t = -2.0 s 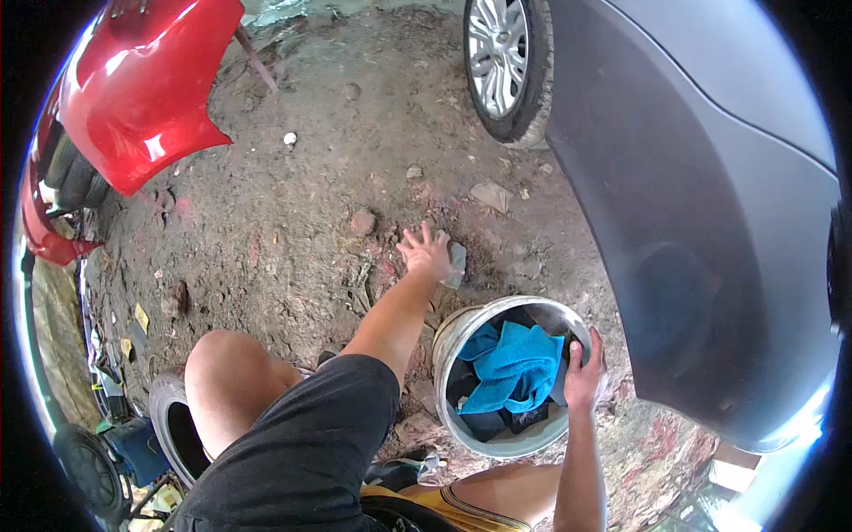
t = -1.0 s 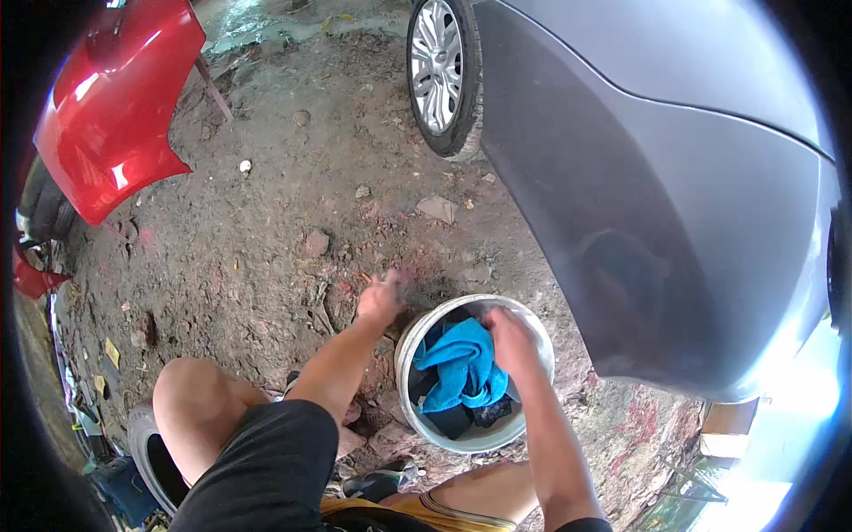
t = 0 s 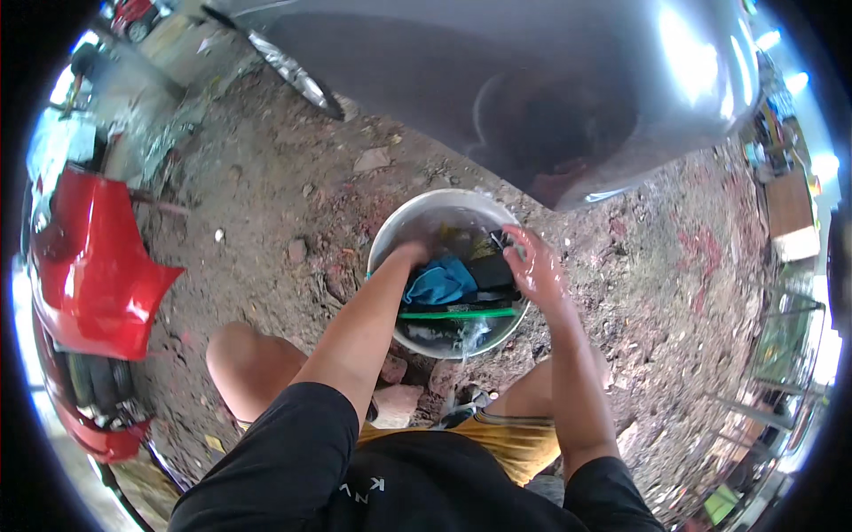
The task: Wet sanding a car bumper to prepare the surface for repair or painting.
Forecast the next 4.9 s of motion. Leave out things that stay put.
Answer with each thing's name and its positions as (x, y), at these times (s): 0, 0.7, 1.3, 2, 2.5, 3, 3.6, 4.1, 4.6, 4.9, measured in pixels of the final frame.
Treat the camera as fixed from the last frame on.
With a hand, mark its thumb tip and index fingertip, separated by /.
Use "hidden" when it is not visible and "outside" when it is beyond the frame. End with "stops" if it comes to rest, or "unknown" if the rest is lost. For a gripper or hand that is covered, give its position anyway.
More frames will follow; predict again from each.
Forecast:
yellow and gray sandpaper sheet: hidden (430, 269) (436, 224) (469, 225) (438, 246) (423, 224) (447, 225) (325, 19) (238, 17) (257, 11)
blue cloth: (439, 282) (407, 252) hidden hidden hidden hidden (473, 227) stops
left hand: (435, 252)/(431, 246) (431, 256)/(424, 256) (431, 231)/(424, 220) (449, 221)/(444, 218) (431, 212)/(404, 193) (410, 233)/(412, 232) (454, 236)/(454, 237) outside outside/(231, 8) outside
right hand: (511, 247)/(508, 230) (439, 278)/(455, 259) (466, 238)/(468, 229) (480, 236)/(481, 218) (468, 228)/(469, 219) (436, 218)/(422, 220) (543, 59)/(509, 36) (543, 235)/(555, 222) (534, 233)/(541, 224) (539, 235)/(544, 223)

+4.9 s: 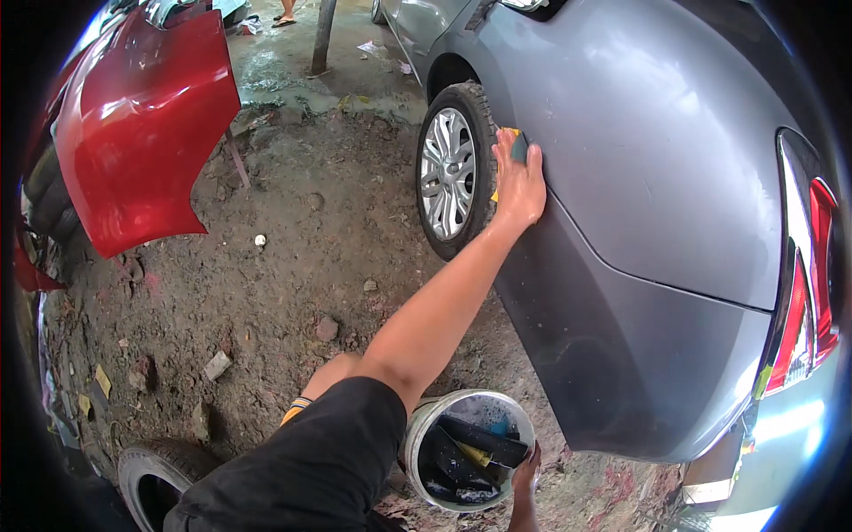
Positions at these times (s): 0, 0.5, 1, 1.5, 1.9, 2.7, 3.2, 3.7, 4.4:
yellow and gray sandpaper sheet: (510, 162) (484, 166) (565, 261) (593, 378) (547, 361) (498, 293) (487, 276) (475, 259) (502, 272)
left hand: (534, 137)/(506, 121) (512, 159)/(490, 141) (604, 250)/(561, 212) (569, 320)/(565, 296) (549, 327)/(526, 302) (480, 260)/(507, 265) (500, 289)/(514, 297) (495, 265)/(499, 268) (514, 261)/(495, 242)
right hand: (528, 447)/(533, 439) (529, 444)/(531, 435) (524, 448)/(529, 438) (528, 452)/(532, 442) (526, 445)/(531, 437) (502, 414)/(489, 409) (608, 402)/(587, 377) (540, 431)/(523, 419) (562, 430)/(551, 412)

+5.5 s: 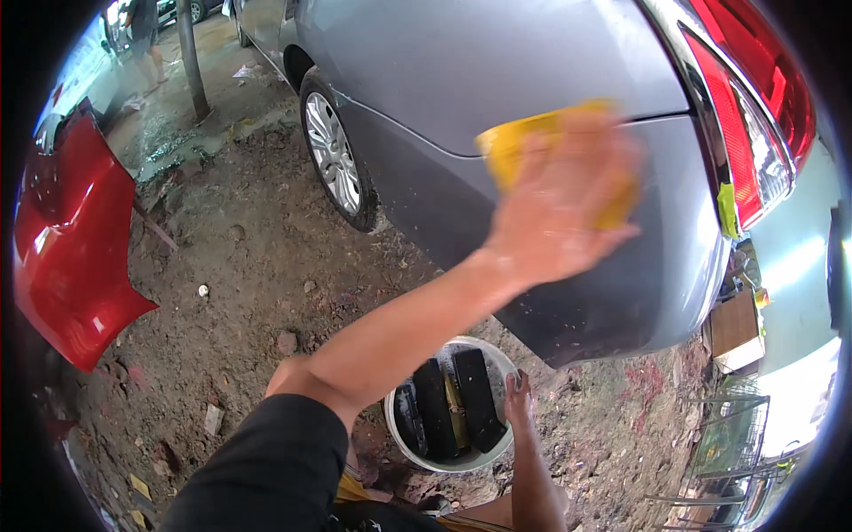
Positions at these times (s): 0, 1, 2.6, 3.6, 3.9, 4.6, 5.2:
yellow and gray sandpaper sheet: (556, 160) (597, 134) (644, 318) (481, 378) (425, 349) (459, 150) (602, 271)
left hand: (625, 231)/(619, 145) (627, 240)/(672, 192) (627, 322)/(665, 331) (500, 349)/(503, 337) (439, 349)/(423, 342) (484, 167)/(457, 160) (651, 276)/(607, 213)
right hand: (509, 374)/(519, 368) (505, 371)/(513, 368) (500, 367)/(504, 364) (500, 367)/(504, 362) (463, 360)/(457, 358) (492, 376)/(509, 360) (488, 368)/(500, 358)

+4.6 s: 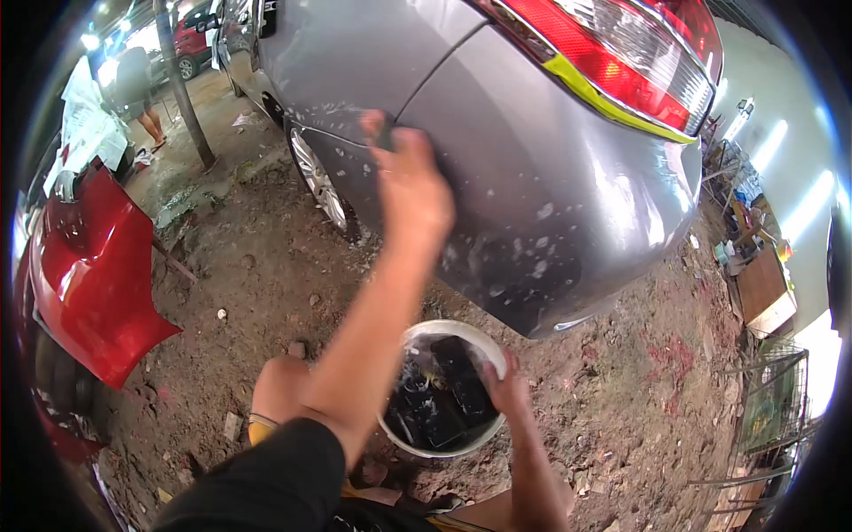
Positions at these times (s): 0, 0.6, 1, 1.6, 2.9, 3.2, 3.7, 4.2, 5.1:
yellow and gray sandpaper sheet: (386, 144) (511, 209) (487, 217) (521, 314) (392, 228) (470, 283) (478, 282) (485, 282) (513, 311)
left hand: (404, 151)/(393, 154) (573, 203)/(502, 153) (563, 196)/(516, 171) (520, 274)/(484, 260) (365, 209)/(378, 211) (467, 263)/(445, 260) (394, 235)/(423, 233) (429, 256)/(453, 252) (549, 309)/(509, 285)
right hand: (489, 363)/(508, 347) (490, 359)/(504, 349) (504, 371)/(516, 364) (520, 364)/(530, 360) (504, 367)/(508, 360) (524, 370)/(532, 358) (523, 372)/(527, 362) (517, 366)/(528, 356) (520, 374)/(528, 369)

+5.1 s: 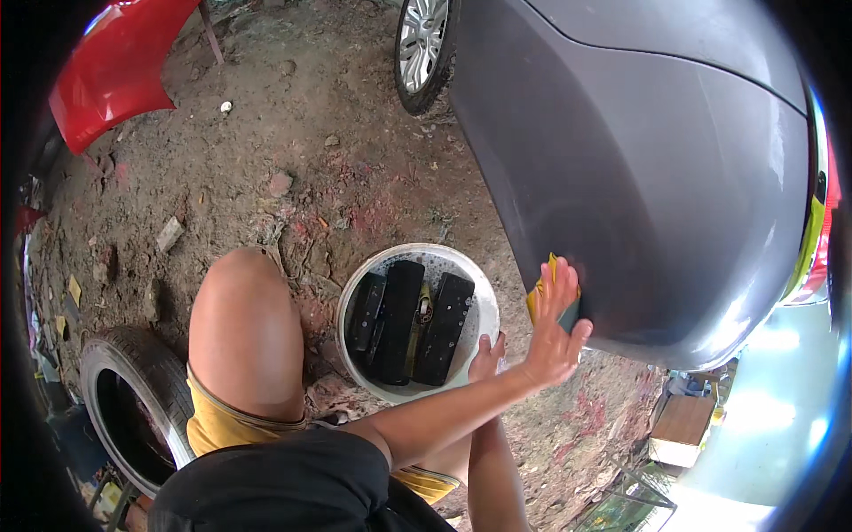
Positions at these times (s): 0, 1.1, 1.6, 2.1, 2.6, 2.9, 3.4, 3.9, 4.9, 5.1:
yellow and gray sandpaper sheet: (554, 295) (566, 119) (527, 97) (524, 100) (600, 262) outside (478, 77) (557, 314) (423, 282) (434, 283)
left hand: (587, 320)/(567, 269) (617, 169)/(580, 107) (574, 92)/(513, 51) (562, 89)/(515, 56) (627, 328)/(635, 245) outside (499, 58)/(472, 46) (550, 341)/(578, 313) (427, 264)/(419, 265) (428, 272)/(421, 275)
right hand: (482, 337)/(490, 336) (487, 334)/(493, 330) (483, 333)/(488, 327) (486, 335)/(492, 331) (480, 345)/(488, 334) (483, 336)/(489, 332) (478, 332)/(489, 330) (479, 328)/(501, 317) (441, 279)/(433, 273) (449, 288)/(443, 280)

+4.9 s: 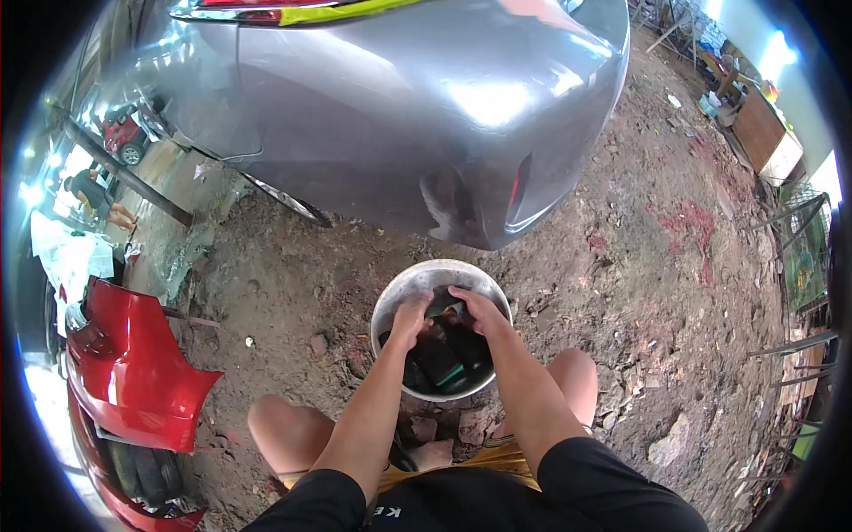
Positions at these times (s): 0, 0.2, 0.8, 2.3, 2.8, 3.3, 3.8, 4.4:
white plastic bucket: (442, 330) (442, 330) (442, 330) (438, 321) (512, 320) (542, 325) (568, 318) (568, 318)
yellow and gray sandpaper sheet: (443, 303) (449, 296) (498, 290) (373, 278) (445, 275) (433, 313) (544, 302) (557, 350)
left hand: (430, 292)/(432, 297) (437, 295)/(438, 301) (440, 240)/(451, 245) (364, 267)/(379, 273) (432, 269)/(447, 275) (422, 304)/(423, 309) (548, 306)/(546, 310) (549, 346)/(549, 356)
right hand: (449, 289)/(445, 291) (458, 288)/(452, 288) (511, 276)/(509, 275) (506, 316)/(512, 300) (585, 312)/(588, 296) (594, 340)/(605, 318) (561, 330)/(554, 300) (583, 355)/(567, 345)

